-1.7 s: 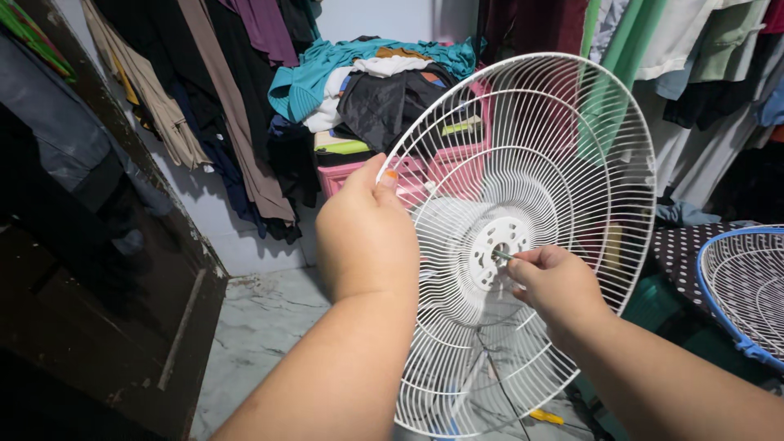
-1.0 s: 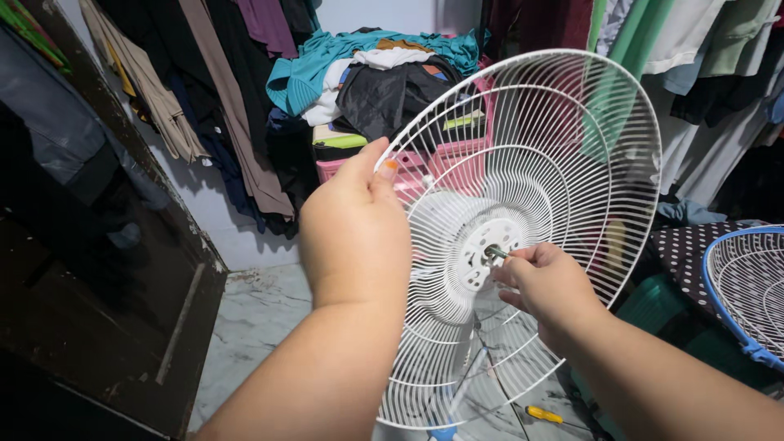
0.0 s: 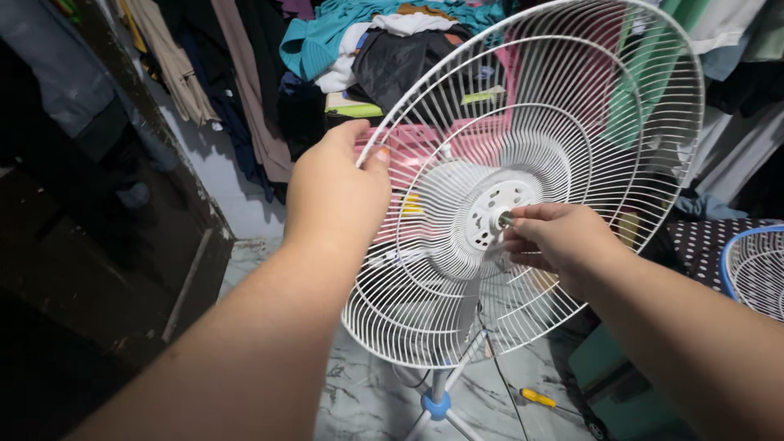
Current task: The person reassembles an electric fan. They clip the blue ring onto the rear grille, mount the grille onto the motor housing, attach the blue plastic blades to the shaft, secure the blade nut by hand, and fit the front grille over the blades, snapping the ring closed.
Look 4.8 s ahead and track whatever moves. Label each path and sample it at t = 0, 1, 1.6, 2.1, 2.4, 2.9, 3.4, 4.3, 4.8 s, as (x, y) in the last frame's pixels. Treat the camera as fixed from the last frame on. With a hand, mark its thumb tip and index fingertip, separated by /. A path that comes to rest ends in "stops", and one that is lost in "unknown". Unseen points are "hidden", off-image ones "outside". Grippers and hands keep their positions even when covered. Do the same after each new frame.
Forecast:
white wire rear fan grille: (512, 202) (511, 206) (512, 192) (513, 193) (510, 191) (507, 191) (501, 187) (488, 186) (483, 188)
left hand: (379, 148)/(361, 128) (371, 216)/(370, 177) (373, 216)/(372, 175) (375, 242)/(371, 193) (371, 252)/(367, 203) (357, 266)/(344, 329) (493, 237)/(474, 194) (505, 247)/(490, 198) (506, 251)/(495, 213)
right hand: (517, 224)/(509, 220) (533, 254)/(515, 230) (534, 227)/(519, 215) (533, 215)/(532, 214) (529, 212)/(523, 212) (512, 220)/(504, 208) (507, 225)/(503, 199) (515, 241)/(515, 210) (518, 243)/(510, 208)

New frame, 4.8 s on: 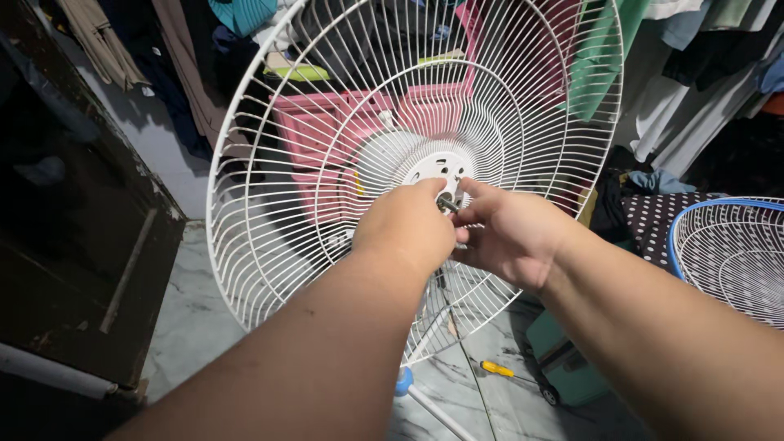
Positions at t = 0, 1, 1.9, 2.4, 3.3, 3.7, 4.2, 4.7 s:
white wire rear fan grille: (431, 159) (421, 188) (415, 202) (415, 202) (415, 202) (415, 202) (415, 202) (447, 172)
white plastic locking nut: hidden hidden outside outside outside outside (678, 347) (500, 231)
left hand: (445, 225)/(438, 185) (408, 250)/(405, 199) (646, 320)/(664, 281) outside outside outside (629, 322)/(618, 294) (422, 218)/(427, 184)
right hand: (459, 217)/(457, 180) (544, 289)/(521, 283) outside outside outside outside (648, 371)/(677, 298) (479, 247)/(518, 215)

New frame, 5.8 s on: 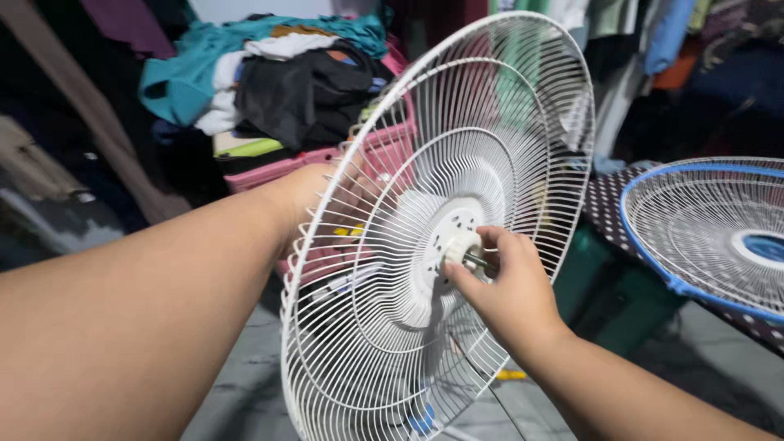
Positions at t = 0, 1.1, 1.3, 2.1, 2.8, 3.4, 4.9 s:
white wire rear fan grille: (447, 235) (452, 235) (445, 235) (450, 239) (444, 240) (445, 230) (437, 196)
white plastic locking nut: (462, 251) (465, 252) (459, 250) (460, 263) (458, 255) (460, 249) (461, 234)
left hand: (372, 144)/(406, 188) (392, 143)/(417, 187) (390, 144)/(416, 186) (392, 154)/(415, 193) (386, 155)/(407, 192) (379, 161)/(386, 197) (455, 258)/(461, 264)
right hand: (448, 269)/(480, 233) (451, 264)/(479, 253) (445, 262)/(475, 250) (490, 231)/(469, 292) (447, 258)/(472, 253) (452, 243)/(468, 255) (462, 209)/(455, 232)

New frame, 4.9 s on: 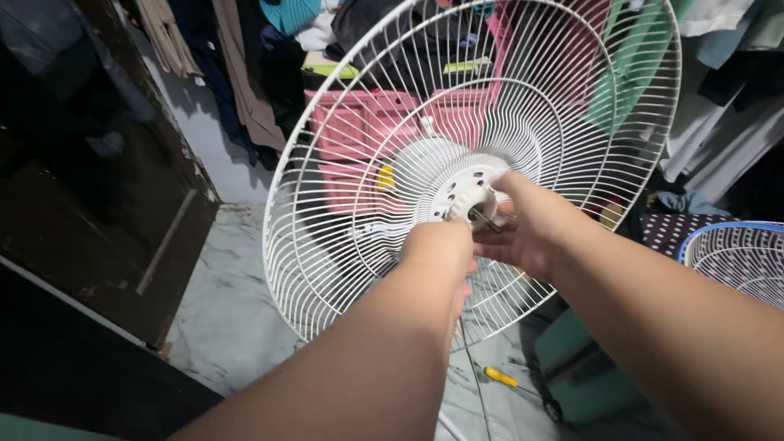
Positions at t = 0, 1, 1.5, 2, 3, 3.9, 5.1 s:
left hand: (461, 228)/(466, 239) (437, 216)/(452, 220) (459, 226)/(476, 238) (494, 234)/(505, 227) (490, 229)/(491, 243) (494, 228)/(491, 238) (489, 241)/(491, 252)
right hand: (485, 185)/(473, 208) (485, 191)/(474, 222) (489, 195)/(482, 225) (473, 190)/(475, 228) (480, 186)/(472, 220) (477, 194)/(492, 216) (473, 199)/(475, 238)

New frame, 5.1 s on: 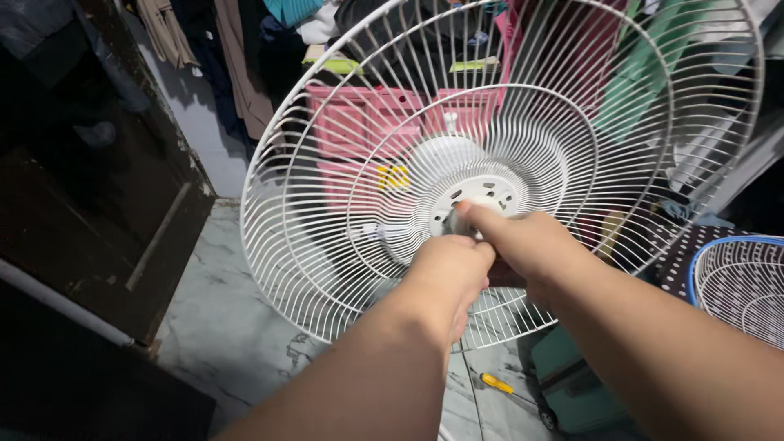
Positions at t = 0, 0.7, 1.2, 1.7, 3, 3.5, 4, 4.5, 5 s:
left hand: (488, 252)/(490, 264) (504, 245)/(508, 262) (501, 240)/(509, 257) (502, 245)/(507, 263) (500, 247)/(505, 264) (488, 253)/(494, 267) (490, 263)/(494, 273) (499, 246)/(507, 266) (496, 261)/(498, 275)
right hand: (475, 207)/(473, 248) (485, 195)/(487, 237) (478, 193)/(474, 247) (472, 197)/(462, 260) (491, 203)/(475, 260) (470, 204)/(485, 249) (463, 220)/(501, 254) (491, 199)/(492, 261) (475, 207)/(489, 258)

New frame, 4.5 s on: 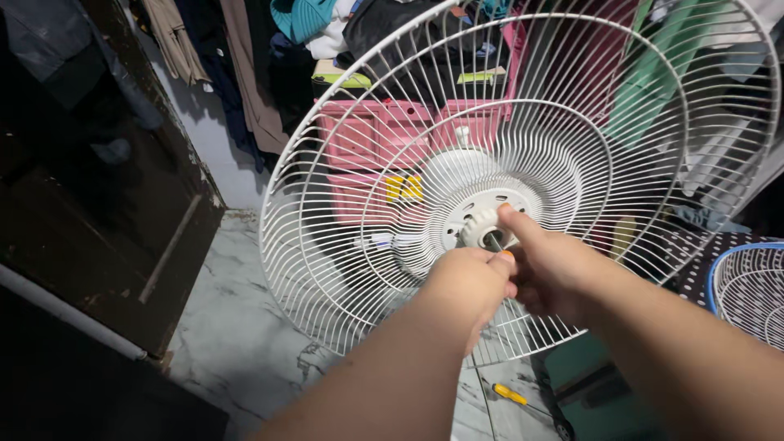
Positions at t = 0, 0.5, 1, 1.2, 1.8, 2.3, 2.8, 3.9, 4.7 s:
white wire rear fan grille: (500, 186) (502, 194) (503, 195) (501, 195) (499, 199) (502, 197) (479, 210) (434, 235) (434, 235)
white plastic locking nut: (486, 232) (484, 238) (486, 239) (487, 239) (480, 240) (480, 241) (475, 245) (457, 261) (457, 261)
left hand: (508, 256)/(517, 275) (506, 271)/(508, 285) (508, 264)/(509, 295) (510, 262)/(513, 291) (501, 270)/(497, 285) (507, 273)/(506, 292) (487, 270)/(489, 281) (578, 373)/(582, 381) outside
right hand: (499, 210)/(501, 271) (483, 218)/(498, 268) (501, 215)/(513, 258) (504, 216)/(510, 258) (472, 231)/(512, 267) (486, 225)/(490, 260) (489, 238)/(488, 275) outside outside

